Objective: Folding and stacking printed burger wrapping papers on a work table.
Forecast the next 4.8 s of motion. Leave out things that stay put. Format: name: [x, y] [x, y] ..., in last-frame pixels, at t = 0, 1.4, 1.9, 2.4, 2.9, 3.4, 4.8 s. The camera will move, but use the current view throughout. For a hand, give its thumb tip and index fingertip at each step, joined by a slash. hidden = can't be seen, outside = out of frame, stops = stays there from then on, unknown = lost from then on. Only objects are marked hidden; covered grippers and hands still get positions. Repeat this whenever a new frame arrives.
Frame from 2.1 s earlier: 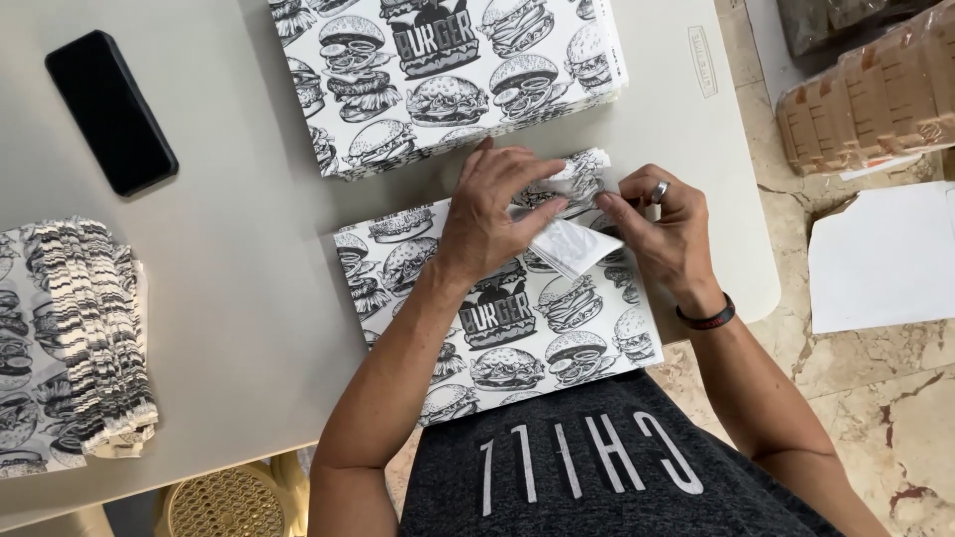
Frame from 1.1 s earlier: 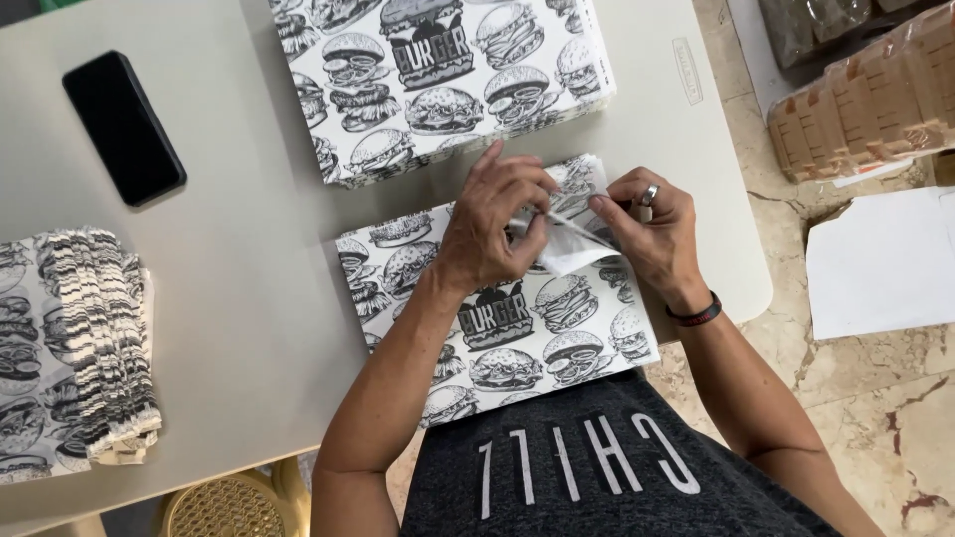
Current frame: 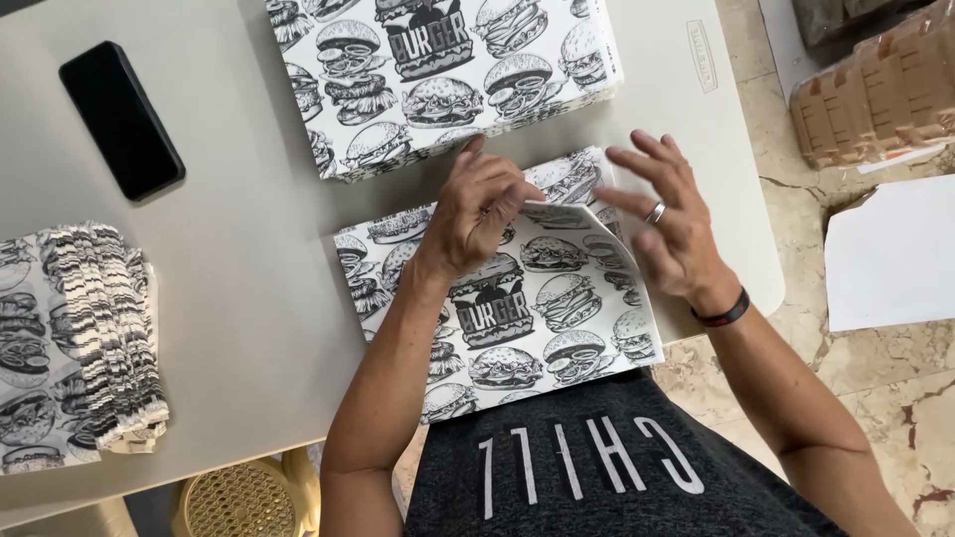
left hand: [523, 191]/[541, 207] [541, 202]/[509, 218] [545, 212]/[548, 172] [547, 200]/[517, 215] [549, 208]/[540, 195] [551, 204]/[549, 187] [565, 214]/[558, 196]
right hand: [637, 240]/[592, 197] [603, 209]/[574, 171] [653, 192]/[611, 148] [619, 196]/[587, 171] [626, 189]/[623, 141] [595, 197]/[599, 204] [591, 198]/[595, 205]

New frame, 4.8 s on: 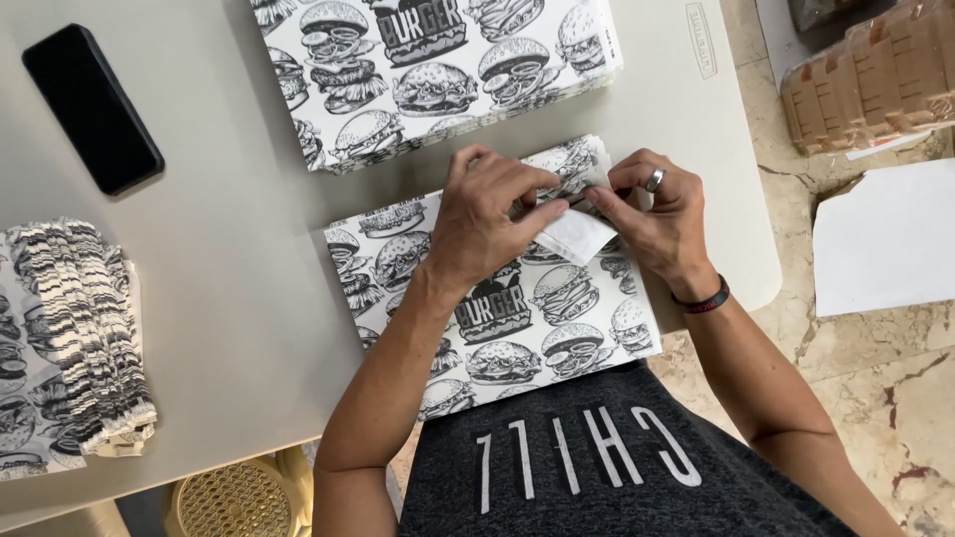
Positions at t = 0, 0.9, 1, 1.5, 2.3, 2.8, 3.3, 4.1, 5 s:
left hand: [565, 205]/[557, 187] [574, 235]/[569, 234] [581, 237]/[567, 233] [567, 206]/[554, 191] [561, 202]/[564, 182] [564, 206]/[556, 200] [584, 245]/[580, 235] [576, 222]/[547, 197] [549, 194]/[558, 146]
right hand: [591, 188]/[595, 196] [598, 187]/[601, 188] [596, 185]/[597, 187] [589, 193]/[597, 197] [591, 191]/[599, 197] [589, 198]/[601, 203] [594, 194]/[598, 198] [589, 196]/[603, 201] [603, 214]/[594, 225]

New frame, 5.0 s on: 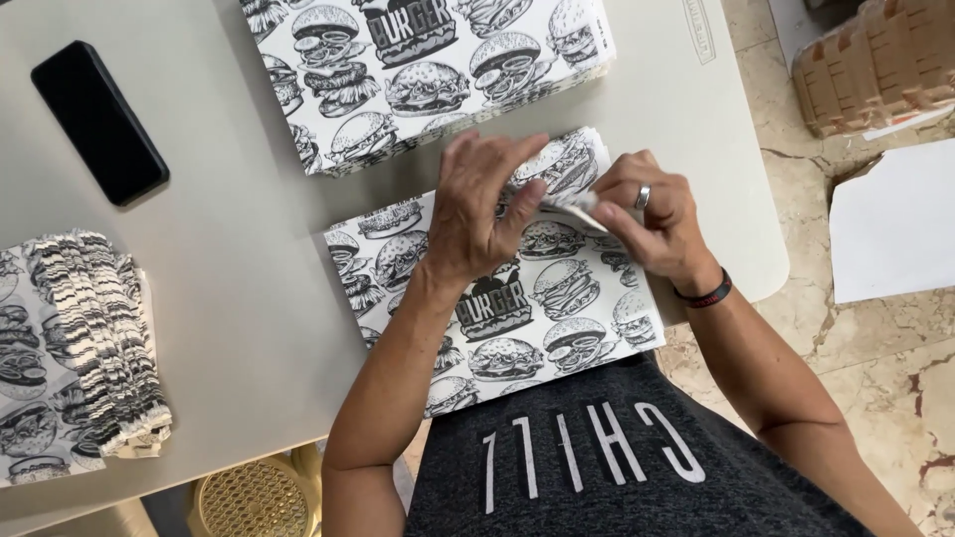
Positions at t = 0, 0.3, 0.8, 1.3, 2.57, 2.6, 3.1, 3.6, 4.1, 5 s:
left hand: [540, 189]/[549, 141] [510, 169]/[531, 197] [538, 193]/[514, 217] [542, 200]/[520, 205] [548, 191]/[517, 184] [549, 192]/[520, 173] [546, 183]/[510, 208] [547, 187]/[513, 207] [545, 198]/[530, 181] [519, 173]/[518, 206]
right hand: [597, 207]/[589, 219] [637, 182]/[592, 174] [609, 178]/[580, 142] [621, 180]/[571, 161] [635, 179]/[585, 142] [645, 173]/[593, 133] [622, 165]/[582, 145] [628, 176]/[579, 142] [652, 170]/[601, 126] [629, 169]/[584, 146]

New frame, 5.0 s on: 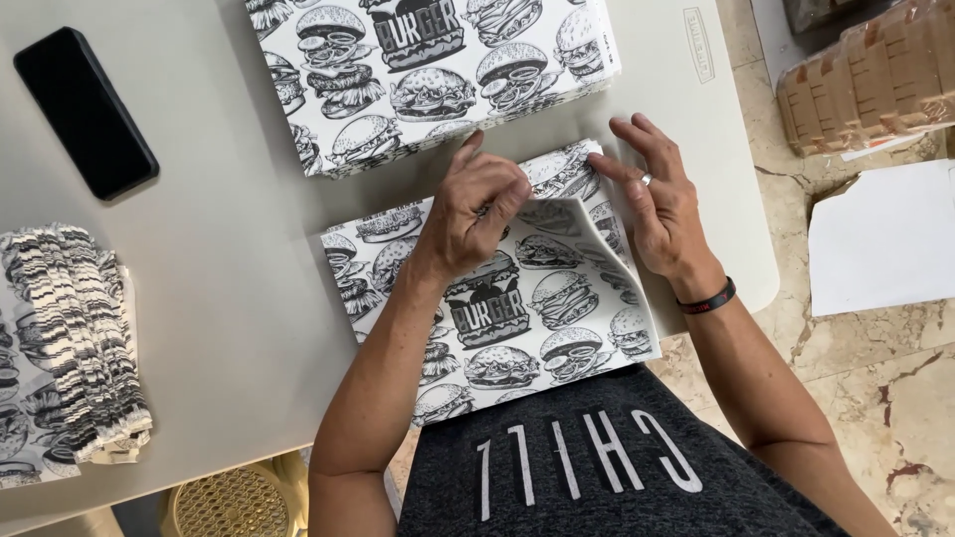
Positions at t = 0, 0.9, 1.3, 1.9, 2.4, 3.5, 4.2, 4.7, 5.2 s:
left hand: [526, 183]/[522, 216] [533, 183]/[522, 226] [545, 189]/[515, 215] [543, 200]/[533, 193] [543, 194]/[546, 157] [548, 208]/[542, 169] [549, 194]/[515, 217] [543, 188]/[536, 180] [545, 187]/[513, 211]
right hand: [634, 183]/[590, 159] [654, 182]/[595, 158] [623, 190]/[580, 167] [614, 199]/[610, 150] [583, 218]/[586, 222] [610, 199]/[569, 170] [619, 187]/[580, 160] [656, 180]/[599, 147] [620, 184]/[579, 161]

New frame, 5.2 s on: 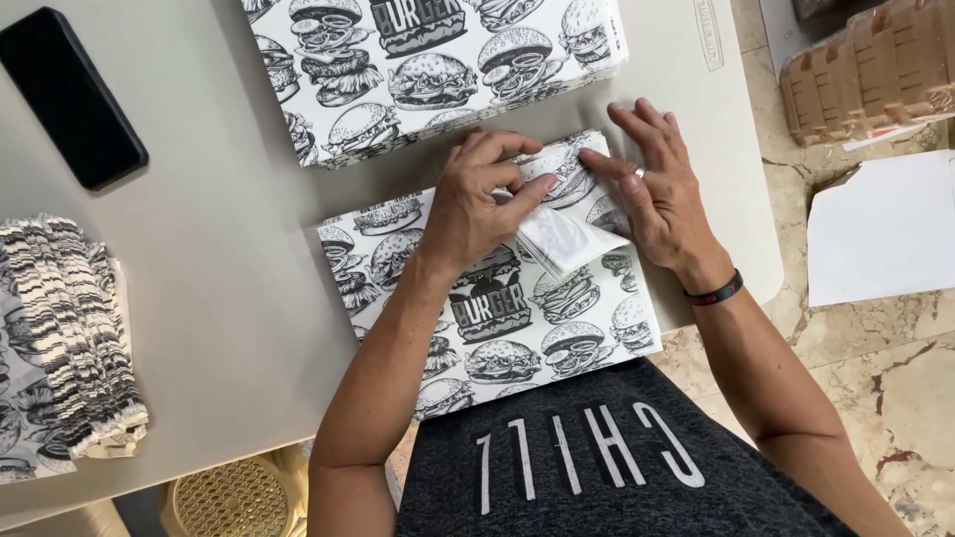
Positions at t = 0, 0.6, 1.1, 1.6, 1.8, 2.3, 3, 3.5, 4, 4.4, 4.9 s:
left hand: [548, 180]/[516, 204] [544, 177]/[521, 210] [551, 179]/[514, 207] [545, 175]/[521, 205] [548, 179]/[518, 213] [554, 178]/[514, 206] [542, 175]/[522, 200] [545, 171]/[521, 206] [543, 175]/[522, 201] [533, 175]/[522, 181] [547, 173]/[514, 205]
right hand: [626, 177]/[584, 152] [658, 172]/[599, 147] [626, 185]/[579, 158] [653, 173]/[600, 147] [637, 173]/[591, 153] [622, 191]/[574, 158] [634, 179]/[585, 158] [662, 169]/[599, 148] [631, 178]/[582, 161] [663, 172]/[610, 148] [629, 176]/[583, 157]

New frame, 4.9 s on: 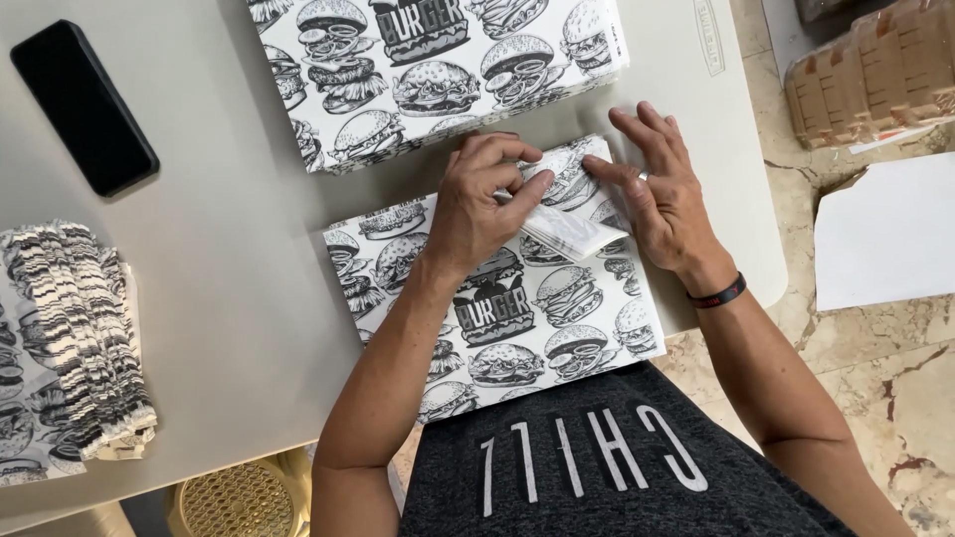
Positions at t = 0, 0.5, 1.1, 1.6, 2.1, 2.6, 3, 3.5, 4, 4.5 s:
right hand: [630, 180]/[584, 161] [666, 173]/[605, 147] [628, 184]/[580, 163] [656, 177]/[603, 161] [630, 193]/[582, 169] [644, 175]/[595, 161] [626, 187]/[580, 165] [662, 177]/[603, 152] [628, 183]/[584, 162] [656, 181]/[598, 153]

